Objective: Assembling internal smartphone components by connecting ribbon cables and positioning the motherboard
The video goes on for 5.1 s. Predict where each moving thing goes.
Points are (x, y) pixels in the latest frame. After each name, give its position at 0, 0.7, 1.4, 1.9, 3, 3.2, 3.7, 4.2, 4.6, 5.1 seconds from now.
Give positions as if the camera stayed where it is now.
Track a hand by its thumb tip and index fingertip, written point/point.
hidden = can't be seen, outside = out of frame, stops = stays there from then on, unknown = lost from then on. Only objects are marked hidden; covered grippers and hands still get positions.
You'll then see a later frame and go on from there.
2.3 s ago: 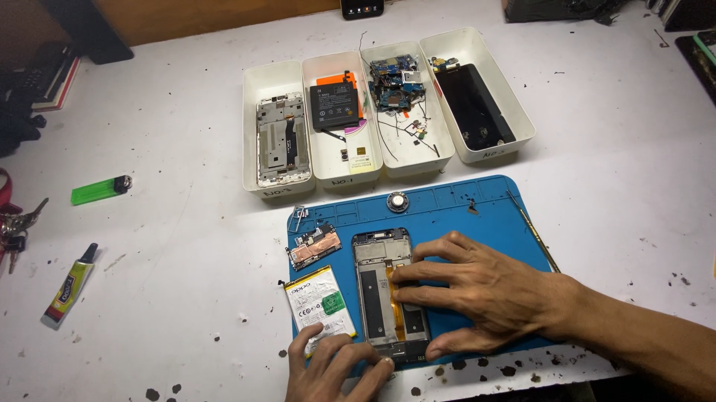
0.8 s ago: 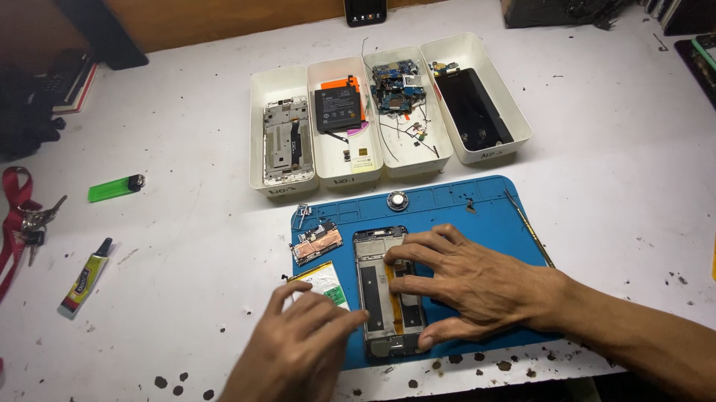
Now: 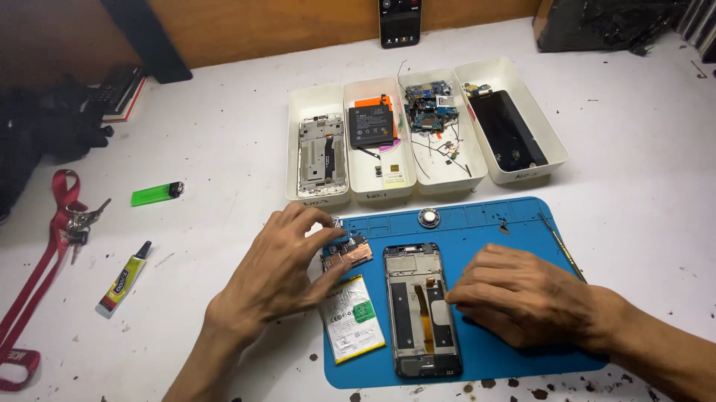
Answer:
motherboard with copper shield: (348, 252) (348, 255) (368, 255) (401, 262) (416, 260) stops
left hand: (351, 269)/(344, 234) (351, 270)/(342, 240) (349, 266)/(359, 248) (386, 269)/(394, 252) (370, 223)/(373, 238) (372, 231)/(382, 228) (371, 237)/(386, 229) (374, 241)/(389, 233) (386, 251)/(396, 242) (390, 254)/(395, 247)
right hand: (458, 313)/(447, 302) (457, 314)/(447, 306) (454, 267)/(440, 255) (418, 270)/(403, 244) (438, 241)/(428, 237) (437, 241)/(427, 237) (434, 242)/(424, 239) stops

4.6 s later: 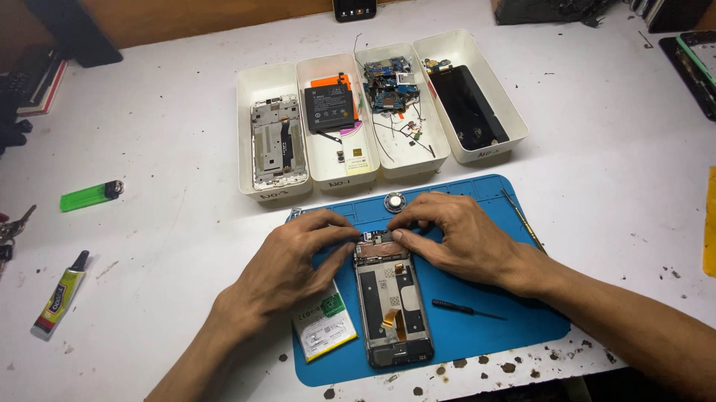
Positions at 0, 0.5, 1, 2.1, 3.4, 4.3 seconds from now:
left hand: (351, 241)/(361, 231) (356, 245)/(360, 236) (356, 244)/(361, 236) (358, 250)/(368, 242) (353, 270)/(378, 249) (344, 272)/(369, 250)
right hand: (397, 228)/(389, 225) (397, 229)/(388, 224) (396, 230)/(390, 229) (398, 230)/(388, 226) (420, 259)/(390, 248) (422, 261)/(395, 249)

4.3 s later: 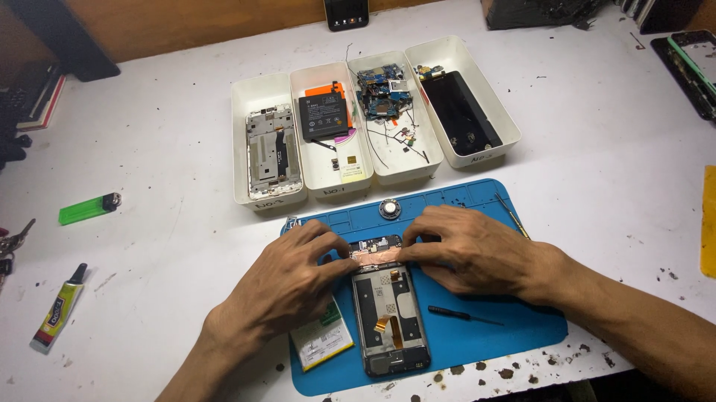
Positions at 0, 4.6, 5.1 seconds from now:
right hand: (417, 267)/(390, 256) (411, 231)/(392, 221) (411, 231)/(392, 220)

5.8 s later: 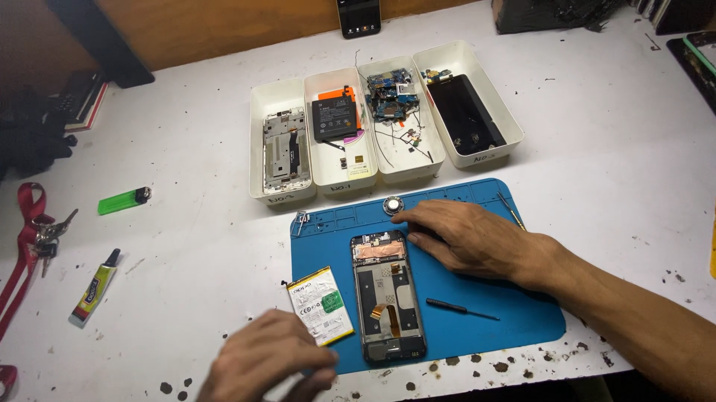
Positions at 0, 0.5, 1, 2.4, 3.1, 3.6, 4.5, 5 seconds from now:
left hand: (344, 370)/(338, 368) (341, 242)/(346, 229) (344, 276)/(372, 254) (294, 229)/(320, 220) (280, 226)/(293, 197) (291, 242)/(311, 214) (304, 262)/(306, 251) (329, 267)/(351, 244)
right hand: (413, 244)/(391, 219) (413, 243)/(394, 220) (423, 249)/(392, 243) (413, 236)/(393, 238) (497, 138)/(480, 162) (505, 132)/(483, 148) (464, 160)/(452, 181) (415, 259)/(395, 241)

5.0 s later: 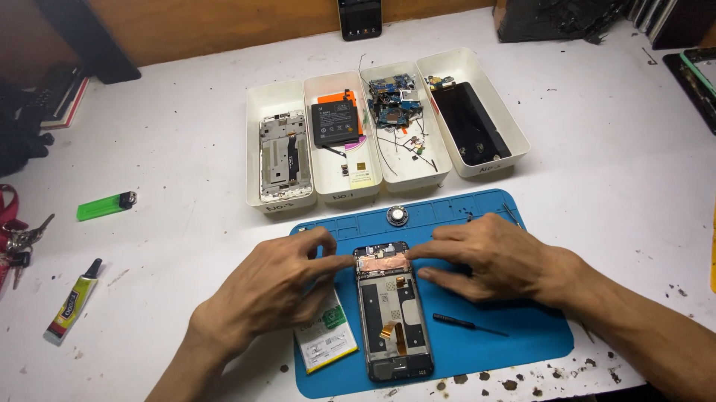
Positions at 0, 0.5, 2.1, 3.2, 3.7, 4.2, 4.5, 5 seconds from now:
left hand: (333, 281)/(356, 257) (338, 287)/(372, 262) unknown
right hand: (423, 274)/(402, 254) (419, 297)/(395, 262) (409, 291)/(393, 265) (412, 293)/(394, 265) stops

